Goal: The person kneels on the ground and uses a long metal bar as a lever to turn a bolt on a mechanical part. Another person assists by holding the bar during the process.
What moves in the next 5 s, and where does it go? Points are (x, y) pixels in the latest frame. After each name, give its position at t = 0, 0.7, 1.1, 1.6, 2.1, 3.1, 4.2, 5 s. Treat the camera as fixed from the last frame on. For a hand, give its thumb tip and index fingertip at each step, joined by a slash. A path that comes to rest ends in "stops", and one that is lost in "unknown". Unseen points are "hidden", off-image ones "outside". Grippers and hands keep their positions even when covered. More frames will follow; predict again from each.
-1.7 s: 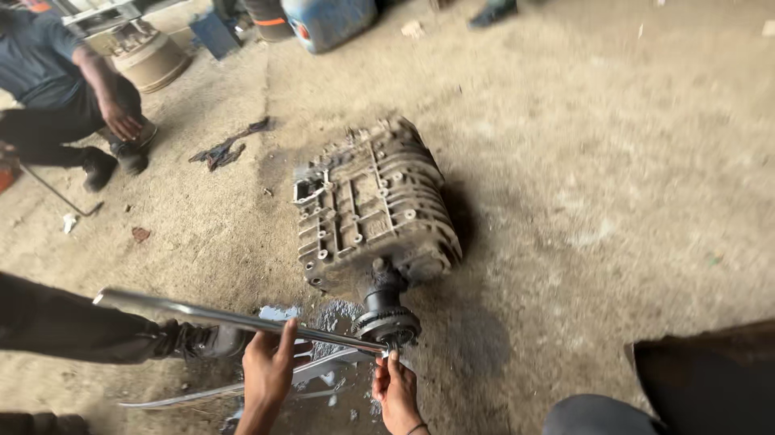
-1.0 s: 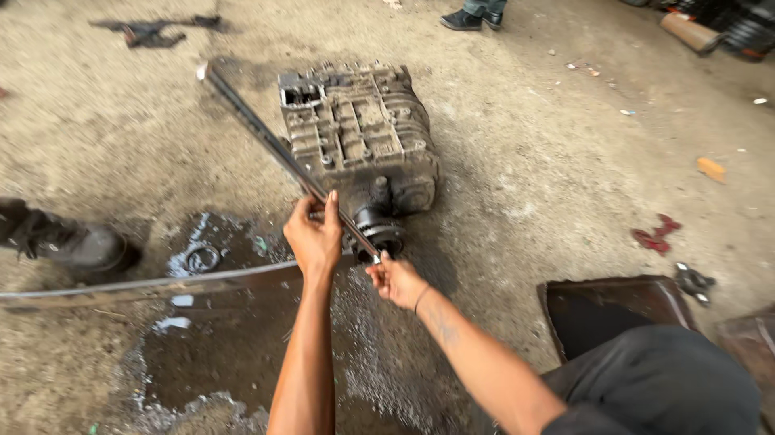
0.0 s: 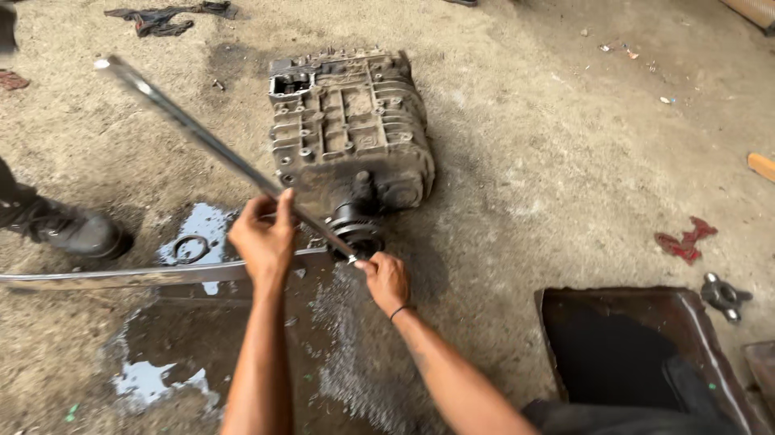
long chrome socket wrench bar: (236, 164) (248, 162) (234, 164) (283, 194) (313, 224) (323, 236) (279, 247) (278, 249)
left hand: (287, 191)/(280, 198) (297, 189)/(292, 202) (297, 192)/(291, 207) (318, 211)/(313, 220) (366, 249)/(344, 269) (434, 230)/(416, 197) (364, 340)/(349, 330) (365, 341)/(347, 334)
right hand: (356, 258)/(371, 267) (356, 263)/(356, 276) (359, 263)/(355, 266) (365, 262)/(362, 268) (363, 267)/(360, 271) (361, 261)/(353, 262) (355, 271)/(347, 273) (354, 271)/(342, 276)

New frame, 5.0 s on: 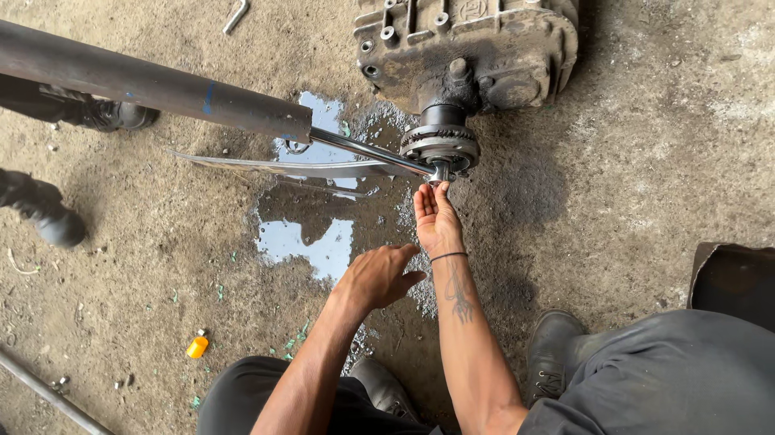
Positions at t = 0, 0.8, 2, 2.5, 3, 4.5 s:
long chrome socket wrench bar: (363, 150) (354, 166) (359, 176) (342, 175) (318, 184) (374, 49)
left hand: (423, 277)/(408, 262) (420, 279)/(403, 265) (370, 203)/(368, 208) (345, 180)/(357, 188) (327, 177)/(336, 185) (427, 119)/(412, 121)
right hand: (446, 182)/(434, 185) (443, 185)/(432, 184) (437, 181)/(434, 185) (432, 186)/(427, 186) (429, 184)/(421, 186) (445, 183)/(418, 186)

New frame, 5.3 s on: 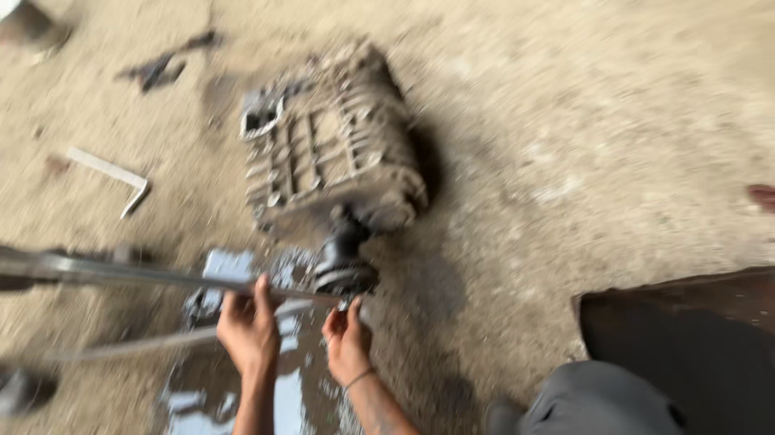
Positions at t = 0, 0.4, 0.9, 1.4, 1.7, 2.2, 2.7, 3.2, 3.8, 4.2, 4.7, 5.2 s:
long chrome socket wrench bar: (188, 282) (179, 276) (162, 276) (212, 261) (229, 263) (272, 277) (269, 271) (277, 271) (258, 287) (255, 286) (257, 284) (262, 291)
left hand: (263, 279)/(265, 288) (262, 276)/(262, 281) (256, 279)/(261, 286) (273, 272)/(277, 299) (272, 273)/(281, 283) (267, 278)/(241, 286) (359, 339)/(350, 329) (397, 370)/(392, 366) (398, 370)/(393, 365) (399, 374)/(395, 367) (404, 377)/(398, 372) (404, 380)/(399, 375)

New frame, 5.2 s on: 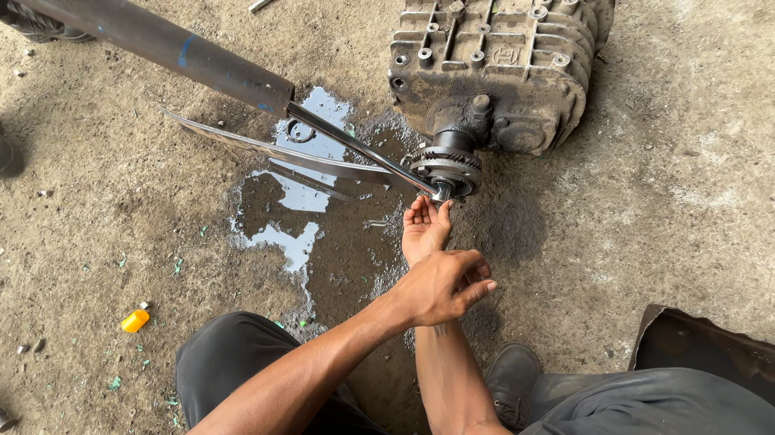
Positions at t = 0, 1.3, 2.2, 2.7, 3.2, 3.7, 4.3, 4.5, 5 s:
long chrome socket wrench bar: (357, 146) (345, 171) (338, 181) (328, 176) (326, 180) (298, 139) (383, 53) (314, 86) (313, 74)
left hand: (491, 287)/(483, 280) (483, 292)/(473, 286) (467, 275)/(460, 275) (347, 173)/(353, 186) (342, 173)/(340, 180) (364, 151)/(360, 156) (459, 130)/(446, 134) (420, 123)/(413, 125) (410, 131)/(402, 139)
right hand: (454, 199)/(428, 199) (446, 199)/(425, 202) (440, 196)/(422, 201) (448, 202)/(429, 204) (449, 196)/(434, 202) (461, 202)/(439, 202) (470, 209)/(436, 201) (471, 203)/(438, 197) (467, 199)/(440, 191)

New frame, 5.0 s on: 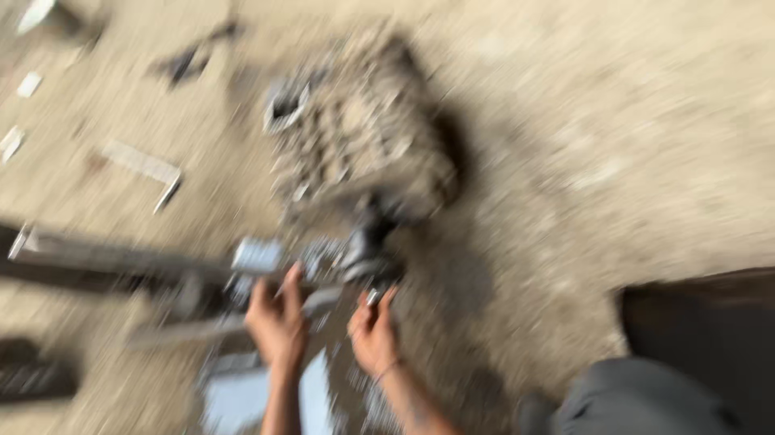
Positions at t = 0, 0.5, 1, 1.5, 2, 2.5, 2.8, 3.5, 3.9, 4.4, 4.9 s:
long chrome socket wrench bar: (194, 269) (206, 267) (203, 268) (271, 276) (300, 283) (300, 280) (306, 270) (316, 267) (313, 269) (297, 278) (298, 277)
left hand: (294, 277)/(294, 284) (276, 269)/(279, 269) (274, 271)/(278, 273) (282, 280)/(291, 291) (410, 400)/(392, 371) (407, 406)/(387, 374) (413, 405)/(396, 378) (417, 400)/(392, 380) (419, 400)/(392, 385) (421, 398)/(395, 382) (423, 398)/(397, 380)
right hand: (393, 291)/(365, 297) (376, 298)/(362, 301) (375, 298)/(365, 307) (372, 298)/(367, 304) (375, 302)/(376, 306) (374, 299)/(373, 300) (378, 298)/(379, 298) (377, 293)/(380, 295) stops

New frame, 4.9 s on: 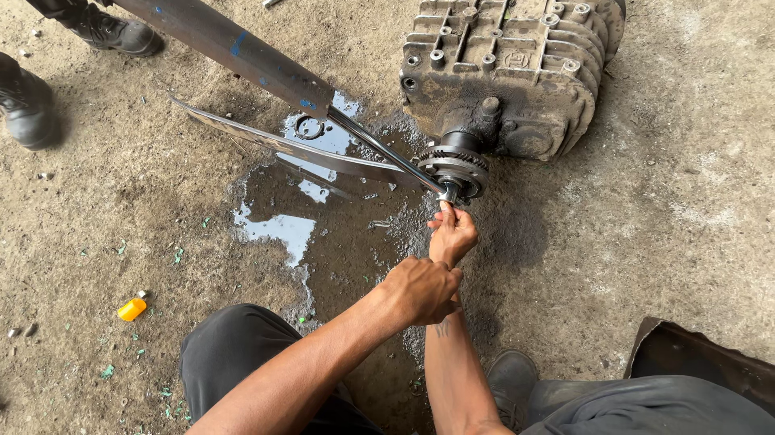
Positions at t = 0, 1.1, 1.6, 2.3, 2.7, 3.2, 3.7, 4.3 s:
long chrome socket wrench bar: (380, 150) (370, 176) (371, 180) (340, 172) (336, 172) (321, 166) (392, 98) (343, 79)
left hand: (458, 312)/(438, 286) (456, 309)/(437, 288) (454, 309)/(439, 288) (349, 170)/(352, 180) (345, 165)/(354, 176) (345, 160)/(347, 168) (452, 152)/(440, 148) (409, 117)/(401, 124)
right hand: (445, 203)/(442, 208) (444, 206)/(442, 210) (443, 205)/(439, 208) (442, 202)/(439, 199) (449, 199)/(437, 200) (451, 201)/(436, 202) (464, 205)/(439, 199) (465, 200)/(440, 194)

